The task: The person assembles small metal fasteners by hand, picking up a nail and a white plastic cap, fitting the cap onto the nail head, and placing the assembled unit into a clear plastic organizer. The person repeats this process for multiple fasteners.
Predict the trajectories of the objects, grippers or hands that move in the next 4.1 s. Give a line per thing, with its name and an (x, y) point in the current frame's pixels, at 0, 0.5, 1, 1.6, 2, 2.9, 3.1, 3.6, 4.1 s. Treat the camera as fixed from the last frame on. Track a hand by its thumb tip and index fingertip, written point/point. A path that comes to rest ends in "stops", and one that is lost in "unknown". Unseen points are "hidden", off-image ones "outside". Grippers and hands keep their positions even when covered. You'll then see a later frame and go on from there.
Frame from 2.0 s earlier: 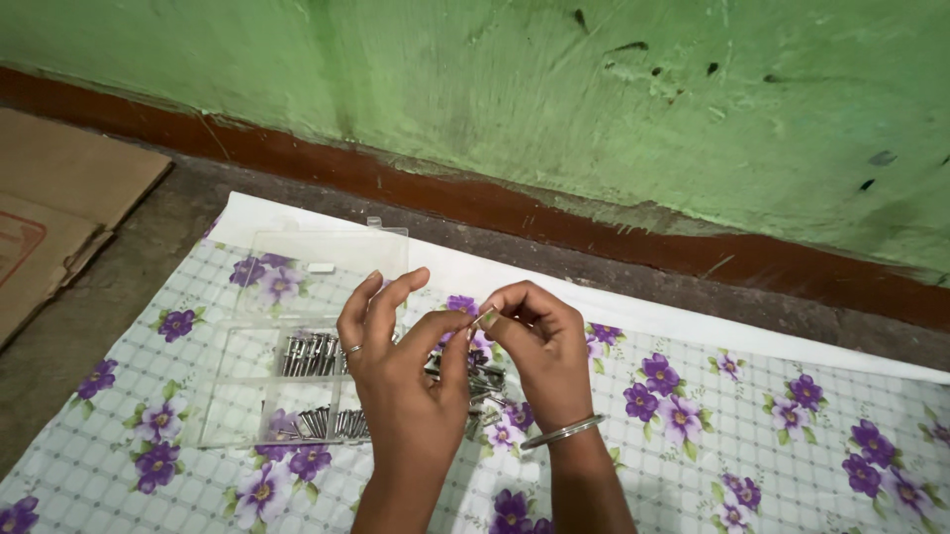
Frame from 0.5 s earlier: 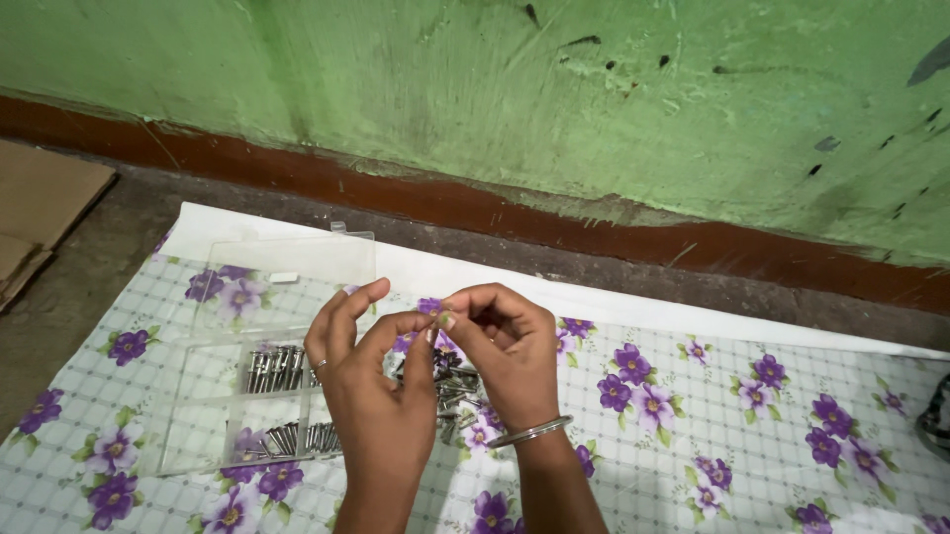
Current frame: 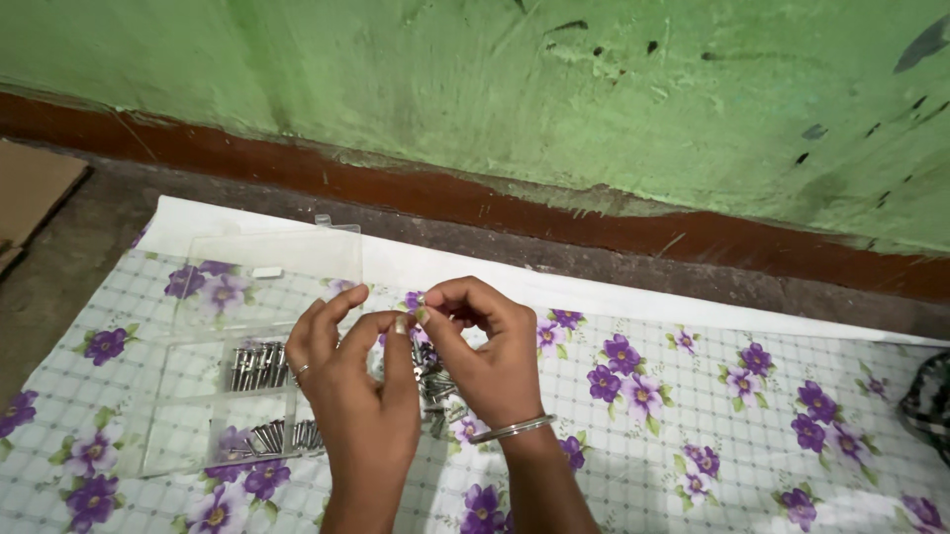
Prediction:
small silver nail: (413, 313) (405, 315) (364, 340) (234, 432) hidden hidden hidden hidden hidden
left hand: (399, 334)/(399, 325) (399, 326)/(399, 321) (362, 351)/(357, 347) (187, 463)/(192, 457) (205, 493)/(194, 493) (219, 478)/(219, 454) (252, 442)/(243, 431) (395, 428)/(403, 416) (406, 419)/(407, 414)
right hand: (426, 310)/(427, 304) (418, 320)/(413, 309) (373, 345)/(373, 323) (231, 446)/(228, 431) (221, 449)/(217, 442) (230, 448)/(220, 447) (266, 429)/(256, 426) (428, 416)/(416, 412) (425, 416)/(434, 421)

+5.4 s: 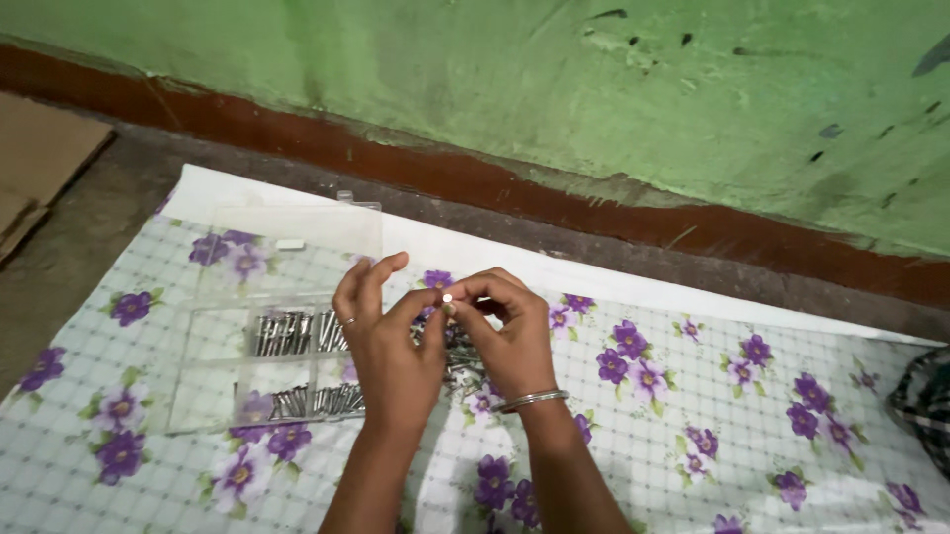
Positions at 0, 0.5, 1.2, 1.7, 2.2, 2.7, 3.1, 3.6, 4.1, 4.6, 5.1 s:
left hand: (440, 312)/(438, 301) (447, 310)/(444, 301) (446, 307)/(443, 303) (448, 307)/(448, 301) (452, 306)/(451, 301) (452, 308)/(453, 302) (455, 308)/(456, 301) (455, 308)/(458, 300) (440, 303)/(444, 293) stops
right hand: (453, 303)/(450, 297) (454, 299)/(459, 295) (455, 299)/(452, 290) (456, 296)/(454, 292) (455, 297)/(460, 296) (458, 298)/(464, 297) (459, 297)/(467, 298) (460, 295)/(468, 298) (466, 287)/(469, 278) (471, 294)/(461, 280) (470, 285)/(468, 273)

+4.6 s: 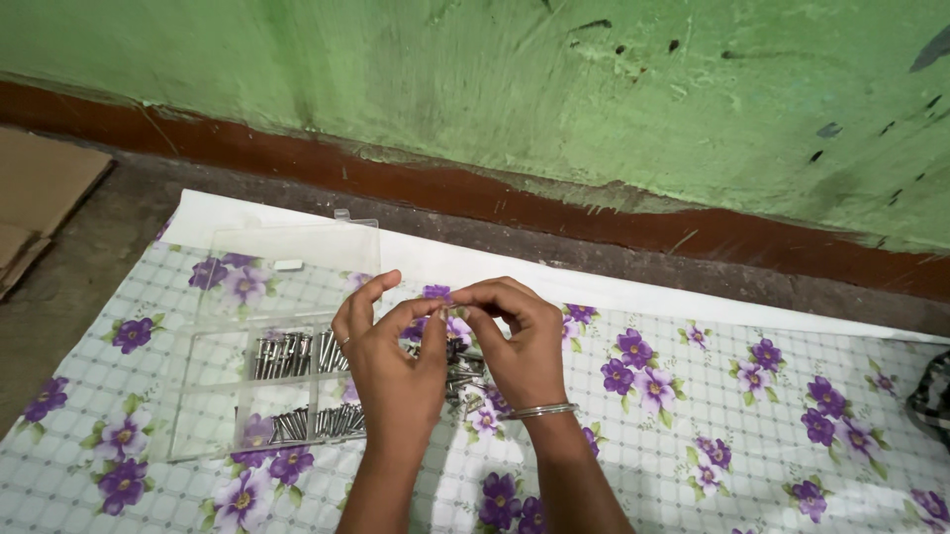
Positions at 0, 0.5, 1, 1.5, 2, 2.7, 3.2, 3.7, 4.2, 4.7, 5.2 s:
small silver nail: (450, 307) (453, 302) (452, 300) (450, 305) (439, 310) (298, 388) hidden hidden hidden hidden hidden
left hand: (441, 316)/(440, 308) (439, 318)/(441, 308) (438, 316)/(439, 306) (439, 319)/(437, 308) (433, 318)/(431, 306) (288, 402)/(298, 389) (219, 463)/(227, 449) (228, 457)/(232, 444) (264, 438)/(257, 426) (302, 433)/(295, 434) (309, 502)/(276, 414)
right hand: (468, 310)/(457, 296) (467, 301)/(465, 289) (466, 303)/(461, 292) (460, 309)/(453, 300) (443, 324)/(444, 318) (306, 393)/(302, 385) (241, 437)/(236, 432) (238, 438)/(235, 438) (276, 458)/(255, 419) (306, 463)/(296, 428) (327, 497)/(305, 422)

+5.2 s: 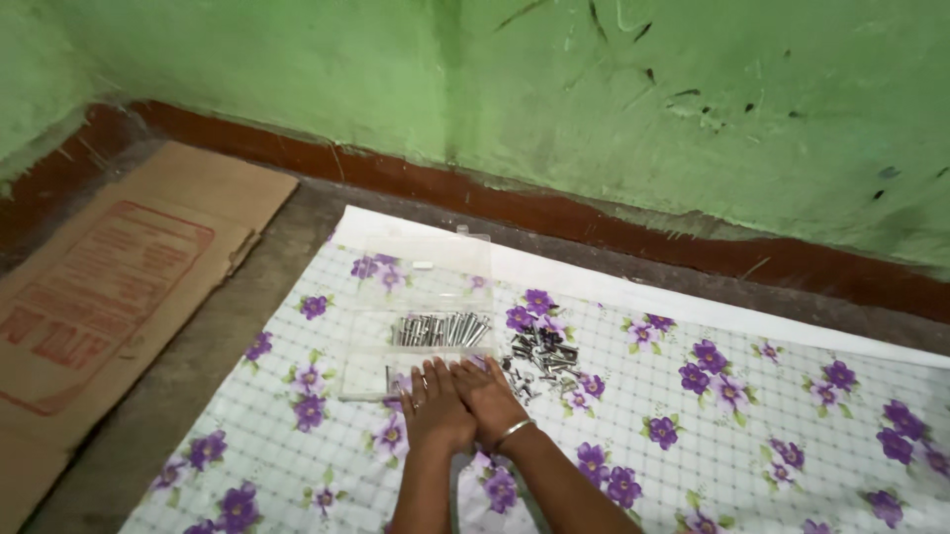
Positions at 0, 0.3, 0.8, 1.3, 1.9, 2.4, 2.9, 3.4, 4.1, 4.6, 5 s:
small silver nail: hidden hidden hidden hidden hidden hidden (507, 381) (442, 345) (407, 339) (424, 350) (427, 344)
left hand: (463, 427)/(437, 362) (463, 415)/(436, 359) (459, 413)/(429, 361) (461, 412)/(428, 360) (498, 398)/(499, 385) (493, 400)/(506, 381) (503, 401)/(503, 374) (428, 370)/(437, 356) (402, 350)/(413, 345) (421, 362)/(432, 359) (416, 352)/(425, 352)
right hand: (471, 430)/(454, 372) (469, 427)/(451, 370) (466, 433)/(447, 368) (463, 433)/(446, 371) (520, 403)/(513, 389) (516, 391)/(514, 390) (517, 368)/(517, 367) (448, 350)/(445, 339) (406, 343)/(402, 334) (426, 355)/(423, 348) (423, 348)/(427, 344)

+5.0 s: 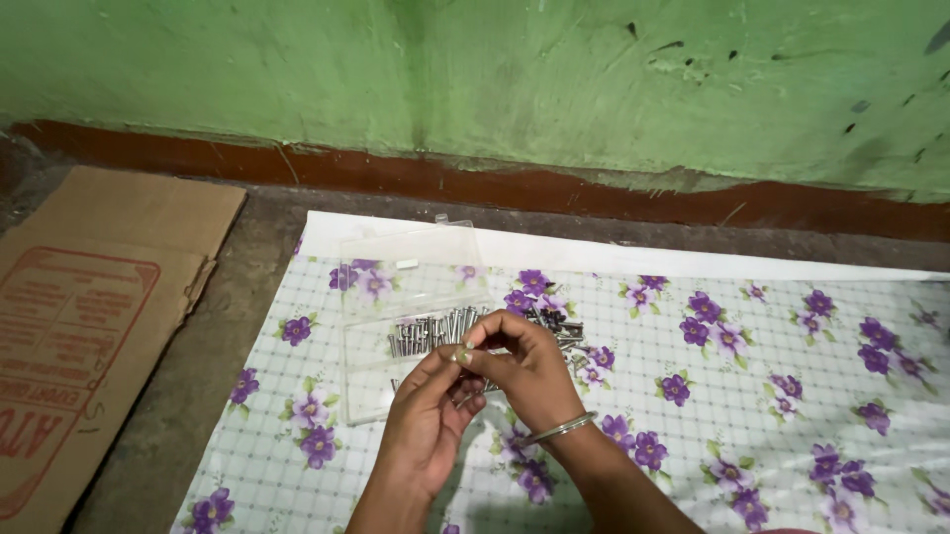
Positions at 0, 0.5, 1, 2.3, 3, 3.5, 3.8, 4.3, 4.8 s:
small silver nail: (466, 349) (461, 351) (455, 352) (461, 353) (459, 348) (455, 352) (445, 348) hidden hidden
left hand: (454, 358)/(463, 357) (448, 363)/(456, 356) (448, 365)/(454, 359) (457, 365)/(463, 355) (448, 361)/(462, 352) (447, 363)/(459, 356) (439, 356)/(447, 353) (423, 367)/(424, 352) (416, 391)/(418, 384)
right hand: (466, 355)/(471, 349) (460, 358)/(462, 352) (458, 358)/(452, 353) (469, 357)/(462, 350) (461, 356)/(461, 349) (457, 356)/(461, 350) (451, 352)/(452, 346) (446, 366)/(450, 366) (442, 375)/(440, 376)

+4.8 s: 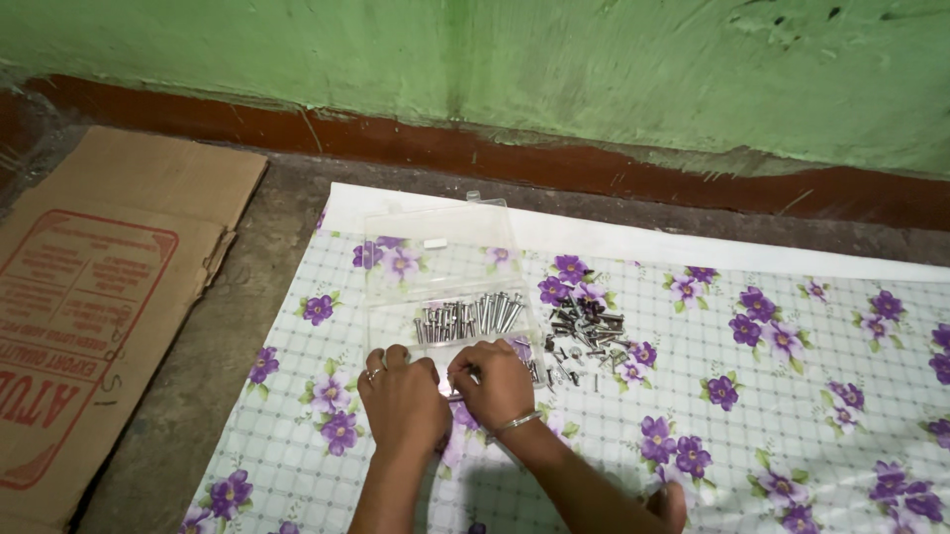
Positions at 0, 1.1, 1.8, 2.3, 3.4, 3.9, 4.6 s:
left hand: (430, 391)/(431, 382) (441, 388)/(441, 385) (431, 388)/(433, 383) (433, 390)/(430, 386) (550, 354)/(558, 340) (553, 343)/(551, 322) (552, 343)/(546, 322)
right hand: (457, 374)/(455, 375) (467, 372)/(460, 365) (465, 378)/(456, 375) (465, 384)/(449, 375) (573, 336)/(567, 329) (563, 337)/(560, 334) (559, 336)/(561, 335)

